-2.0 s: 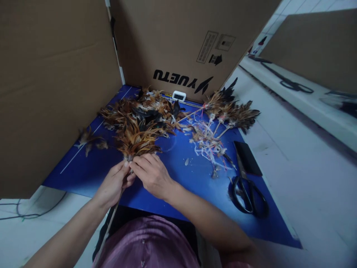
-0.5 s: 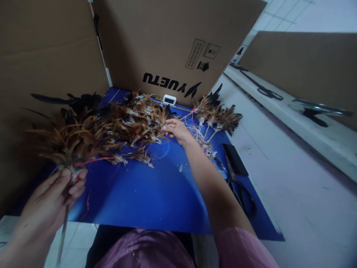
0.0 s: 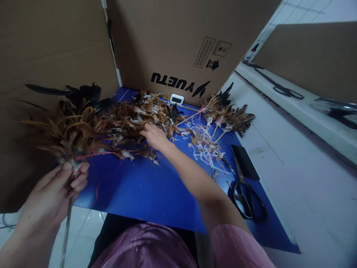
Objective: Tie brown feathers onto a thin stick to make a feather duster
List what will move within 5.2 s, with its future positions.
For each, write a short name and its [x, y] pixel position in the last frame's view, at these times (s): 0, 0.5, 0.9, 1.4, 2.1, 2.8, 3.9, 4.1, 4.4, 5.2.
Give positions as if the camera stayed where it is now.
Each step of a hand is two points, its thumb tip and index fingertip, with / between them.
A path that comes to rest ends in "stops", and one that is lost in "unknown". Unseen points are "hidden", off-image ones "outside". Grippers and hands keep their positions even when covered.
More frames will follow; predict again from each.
feather duster on thin stick: [74, 138] [89, 139] [106, 142] [119, 143] [134, 147] [135, 149] [136, 150] stops
brown feather tuft: hidden [158, 129] [167, 130] [184, 127] [144, 169] [139, 165] [140, 161] hidden hidden hidden
slender orange-brown feather tuft: hidden hidden hidden hidden [149, 192] [149, 192] [149, 192] [149, 192] [141, 188] [163, 173]
left hand: [81, 165]/[79, 169] [96, 163]/[93, 170] [109, 162]/[108, 169] [119, 160]/[123, 170] [132, 164]/[133, 173] [136, 167]/[140, 175] [139, 168]/[134, 176] [134, 166]/[131, 175] stops
right hand: [146, 135]/[141, 137] [160, 127]/[162, 128] [173, 131]/[172, 126] [184, 128]/[181, 124] [148, 167]/[142, 169] [144, 165]/[138, 171] [145, 162]/[142, 159] [146, 174]/[146, 171] [137, 191]/[140, 192] [171, 170]/[161, 170]

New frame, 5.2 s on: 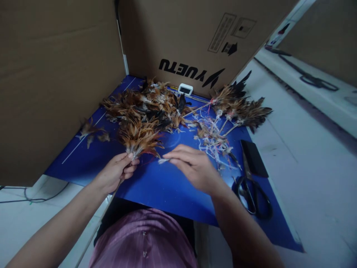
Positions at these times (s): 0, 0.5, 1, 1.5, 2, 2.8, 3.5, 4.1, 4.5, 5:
feather duster on thin stick: [138, 139] [139, 138] [156, 136] [157, 136] [159, 137] [151, 141] [143, 136] [150, 139] [155, 141] [154, 141]
red binding string: [132, 147] [132, 147] [132, 147] [132, 147] [132, 147] [132, 147] [166, 165] [167, 182] [163, 192] [163, 193]
slender orange-brown feather tuft: [166, 160] [155, 166] [143, 151] [145, 145] [147, 147] hidden hidden hidden hidden hidden
left hand: [138, 154]/[135, 161] [139, 154]/[136, 162] [150, 161]/[146, 168] [150, 164]/[148, 158] [154, 164]/[150, 164] [146, 158]/[143, 168] [142, 154]/[135, 161] [148, 157]/[142, 166] [150, 161]/[146, 169] [148, 157]/[148, 166]
right hand: [174, 158]/[164, 158] [159, 166]/[151, 166] [150, 149]/[142, 151] [149, 155]/[146, 159] [147, 160]/[148, 162] [161, 171]/[160, 173] [163, 161]/[162, 160] [151, 170]/[151, 163] [150, 160]/[149, 161] [149, 161]/[150, 164]

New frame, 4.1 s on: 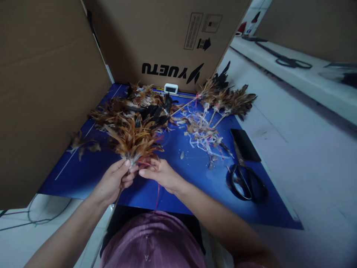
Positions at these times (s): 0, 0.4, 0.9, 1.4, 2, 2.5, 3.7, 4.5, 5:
feather duster on thin stick: [136, 143] [140, 144] [140, 144] [141, 144] [143, 141] [148, 143] [105, 127] [77, 125] [124, 138]
red binding string: [158, 182] [155, 192] [155, 193] [156, 193] [163, 195] [165, 195] [144, 169] [145, 186] [145, 186]
fluffy brown feather tuft: hidden hidden hidden hidden hidden hidden [142, 151] [144, 155] [169, 127]
left hand: [134, 160]/[131, 170] [138, 164]/[136, 172] [134, 161]/[138, 170] [138, 163]/[142, 168] [138, 157]/[137, 168] [143, 160]/[142, 170] [103, 152]/[92, 158] [78, 155]/[67, 157] [120, 154]/[121, 161]
right hand: [138, 172]/[140, 165] [136, 163]/[138, 164] [136, 165]/[138, 167] [138, 164]/[143, 170] [145, 163]/[143, 162] [143, 161]/[144, 163] [151, 170]/[151, 177] [154, 157]/[153, 156] [160, 139]/[163, 141]

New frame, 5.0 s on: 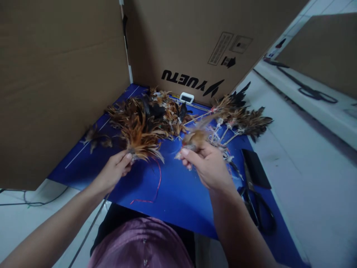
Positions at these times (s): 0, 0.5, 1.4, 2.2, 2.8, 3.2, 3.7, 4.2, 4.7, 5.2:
feather duster on thin stick: [139, 140] [154, 138] [155, 138] [155, 140] [143, 143] [124, 132] [125, 132] [135, 132] [136, 132] [141, 135]
red binding string: [159, 182] [159, 182] [159, 182] [159, 182] [159, 182] [159, 182] [159, 182] [159, 182] [158, 181] [151, 183]
fluffy brown feather tuft: [193, 140] [150, 145] [147, 147] [146, 148] hidden hidden hidden hidden hidden hidden
small brown feather tuft: hidden hidden hidden hidden hidden [180, 131] [185, 126] [172, 133] [159, 144] [149, 152]
left hand: [135, 155]/[132, 161] [144, 162]/[144, 168] [146, 163]/[145, 167] [148, 164]/[145, 168] [141, 157]/[135, 165] [121, 151]/[116, 161] [120, 152]/[111, 158] [131, 154]/[122, 157] [133, 155]/[125, 158] [136, 156]/[131, 159]
right hand: [180, 149]/[182, 151] [141, 155]/[142, 157] [143, 157]/[147, 162] [144, 159]/[143, 160] [170, 146]/[169, 149] [182, 142]/[180, 139] [184, 135]/[184, 134] [167, 140]/[170, 140] [156, 146]/[161, 146] [137, 157]/[142, 156]

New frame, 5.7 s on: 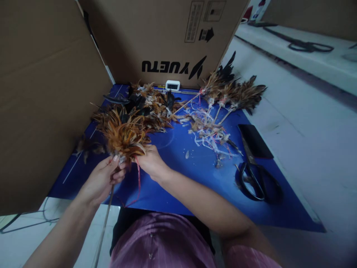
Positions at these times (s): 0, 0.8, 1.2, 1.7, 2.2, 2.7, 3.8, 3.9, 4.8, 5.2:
feather duster on thin stick: [124, 138] [125, 138] [118, 138] [115, 135] [93, 134] [92, 138] [106, 139] [106, 138] [115, 139] [118, 143]
red binding string: [139, 179] [135, 179] [147, 186] [144, 174] [147, 172] [147, 172] [147, 172] [147, 172] [159, 180] [162, 186]
dark brown feather tuft: hidden hidden hidden hidden [141, 133] [152, 138] [156, 141] [156, 142] [141, 147] [138, 151]
left hand: [124, 156]/[122, 165] [125, 156]/[125, 164] [120, 155]/[119, 164] [119, 156]/[113, 163] [101, 160]/[94, 164] [99, 160]/[94, 165] [111, 162]/[104, 167] [111, 162]/[105, 167] [118, 162]/[114, 167] [120, 165]/[118, 171]
right hand: [129, 155]/[126, 154] [124, 157]/[127, 155] [141, 154]/[137, 159] [139, 171]/[137, 174] [141, 138]/[142, 136] [160, 136]/[161, 138] [157, 149]/[163, 148] [157, 151]/[160, 149] [123, 153]/[129, 155] [126, 157]/[125, 157]

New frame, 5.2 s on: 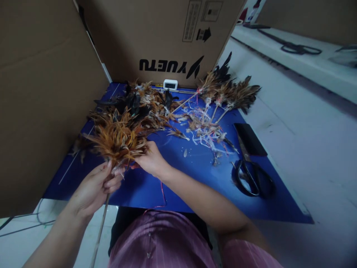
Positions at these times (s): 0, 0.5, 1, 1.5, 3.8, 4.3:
feather duster on thin stick: [117, 141] [118, 143] [121, 144] [122, 143] [149, 156] [145, 152]
red binding string: [161, 185] [163, 186] [166, 186] [163, 177] [160, 190] [178, 199]
left hand: [119, 164]/[117, 170] [118, 165]/[119, 174] [121, 163]/[125, 171] [122, 163]/[121, 168] [142, 174]/[137, 188] [138, 173]/[130, 185]
right hand: [125, 156]/[124, 156] [118, 157]/[125, 154] [123, 154]/[131, 154] [151, 143]/[148, 140] [149, 157]/[148, 161] [154, 180]/[153, 187]

